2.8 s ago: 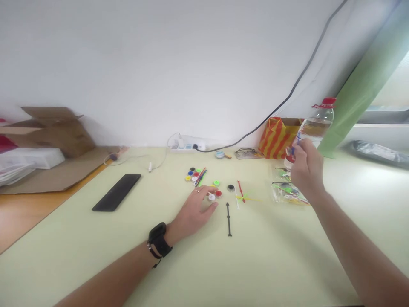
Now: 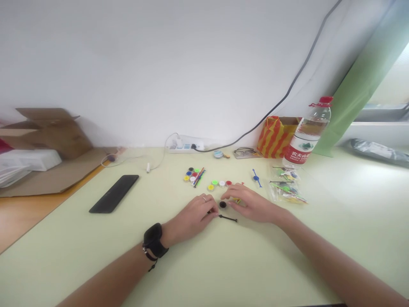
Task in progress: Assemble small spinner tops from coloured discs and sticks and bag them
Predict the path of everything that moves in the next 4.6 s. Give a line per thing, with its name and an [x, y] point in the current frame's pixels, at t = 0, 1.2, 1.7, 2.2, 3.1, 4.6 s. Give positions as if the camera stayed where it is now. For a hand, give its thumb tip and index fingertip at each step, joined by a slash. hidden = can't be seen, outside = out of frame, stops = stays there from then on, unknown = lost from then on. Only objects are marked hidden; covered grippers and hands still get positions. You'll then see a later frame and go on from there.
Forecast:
black stick: [226, 217] [230, 203] [230, 204] [223, 205] stops
white stick: hidden hidden hidden hidden [243, 200] [245, 187]
red stick: [243, 187] [243, 187] [243, 187] [243, 187] [247, 200] [251, 196]
left hand: [218, 212]/[218, 218] [212, 206]/[226, 205] [221, 213]/[224, 212] [208, 190]/[213, 187] [206, 191]/[211, 189] [209, 195]/[213, 191]
right hand: [230, 205]/[223, 205] [233, 202]/[233, 202] [233, 202]/[232, 203] [237, 195]/[259, 222] [249, 197]/[245, 200] [253, 189]/[254, 193]

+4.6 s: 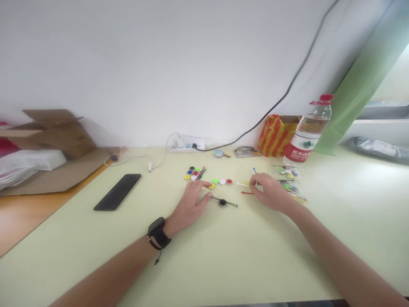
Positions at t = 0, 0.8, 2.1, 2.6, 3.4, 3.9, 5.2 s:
black disc: [222, 202] [222, 202] [222, 202] [222, 202] [249, 179] stops
black stick: [223, 202] [223, 202] [223, 202] [220, 203] [250, 180] [248, 177] [248, 177]
white disc: [222, 182] [222, 182] [222, 182] [222, 182] [222, 182] [222, 182] [218, 205]
white stick: [245, 185] [252, 171] [229, 204] [226, 206] [251, 178] [233, 186] [227, 199]
left hand: [210, 193]/[213, 188] [210, 193]/[213, 189] [210, 194]/[215, 190] [209, 193]/[215, 191] [210, 196]/[216, 191] [213, 199]/[217, 193] [220, 209]/[222, 206]
right hand: [253, 187]/[254, 190] [254, 174]/[256, 178] [241, 203]/[234, 207] [238, 204]/[230, 208] [258, 185]/[253, 183] [245, 193]/[235, 192] [242, 199]/[238, 207]

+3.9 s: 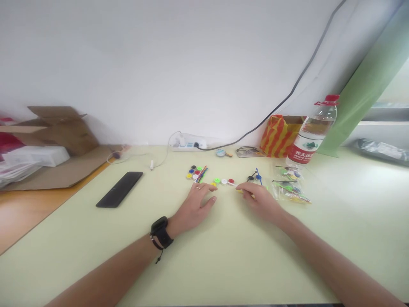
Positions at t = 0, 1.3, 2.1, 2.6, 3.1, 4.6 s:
white disc: [224, 182] [219, 204] [221, 202] [222, 206] [221, 200] [218, 205]
white stick: [234, 186] [229, 199] [216, 199] [224, 203] [220, 203] [224, 206]
left hand: [214, 199]/[219, 192] [221, 209]/[223, 205] [227, 208]/[226, 201] [227, 205]/[227, 205] [224, 200]/[224, 198] [220, 208]/[219, 205]
right hand: [247, 193]/[237, 192] [244, 200]/[239, 207] [231, 205]/[226, 206] [231, 205]/[225, 209] [228, 204]/[225, 196] [230, 199]/[226, 197]

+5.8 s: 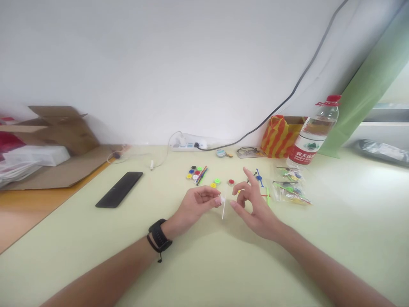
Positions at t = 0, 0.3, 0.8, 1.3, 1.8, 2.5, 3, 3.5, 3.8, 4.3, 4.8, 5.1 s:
white disc: [222, 199] [222, 199] [224, 202] [222, 200] [221, 199] [221, 199] [223, 201] [224, 201] [223, 201] [226, 205] [269, 168] [253, 183]
white stick: [224, 207] [225, 206] [225, 208] [225, 206] [223, 204] [225, 207] [226, 207] [226, 210] [225, 209] [228, 202] [274, 165] [254, 184]
left hand: [222, 201]/[221, 195] [222, 201]/[221, 196] [224, 204]/[223, 200] [222, 200]/[221, 197] [221, 200]/[220, 196] [221, 199]/[220, 195] [223, 203]/[222, 198] [222, 202]/[222, 198] [223, 202]/[222, 198] [226, 207]/[224, 203] [215, 204]/[219, 189] [215, 206]/[218, 190]
right hand: [236, 203]/[234, 179] [233, 208]/[245, 217] [230, 206]/[229, 204] [235, 200]/[236, 175] [232, 205]/[243, 170] [232, 203]/[234, 219] [230, 204]/[234, 203] [234, 206]/[232, 185] [233, 200]/[245, 217] [228, 209]/[231, 214] [271, 170]/[272, 177] [257, 184]/[264, 192]

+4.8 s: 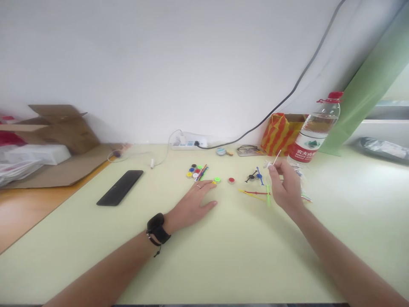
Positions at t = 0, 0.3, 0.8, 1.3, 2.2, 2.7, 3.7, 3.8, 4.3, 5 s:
white disc: [270, 165] [253, 181] stops
white stick: [274, 162] [255, 182] stops
yellow disc: [214, 182] [213, 184] [212, 182] [222, 190] [232, 181] stops
left hand: [216, 202]/[219, 187] [215, 204]/[218, 188] [216, 205]/[217, 186] [220, 212]/[226, 195] [216, 209]/[213, 211] [218, 210]/[214, 212] stops
right hand: [272, 167]/[272, 175] [258, 182]/[265, 190] [265, 194]/[274, 197] [268, 186]/[271, 191] [244, 203]/[240, 207] [244, 200]/[243, 204] [232, 203]/[226, 189] [230, 205]/[224, 189] [229, 204]/[223, 187] unknown

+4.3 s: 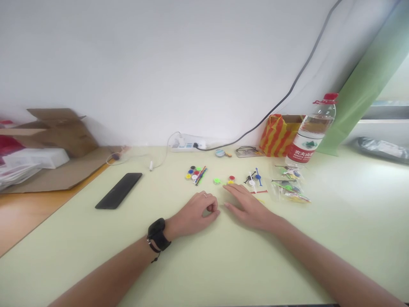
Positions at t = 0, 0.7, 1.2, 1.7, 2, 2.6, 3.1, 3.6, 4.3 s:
lime green stick: hidden hidden hidden hidden [241, 199] [233, 197] [227, 195] hidden hidden
left hand: [217, 211]/[214, 214] [217, 212]/[214, 214] [217, 212]/[214, 214] [217, 212]/[214, 214] [216, 208]/[217, 199] [216, 209]/[217, 210] stops

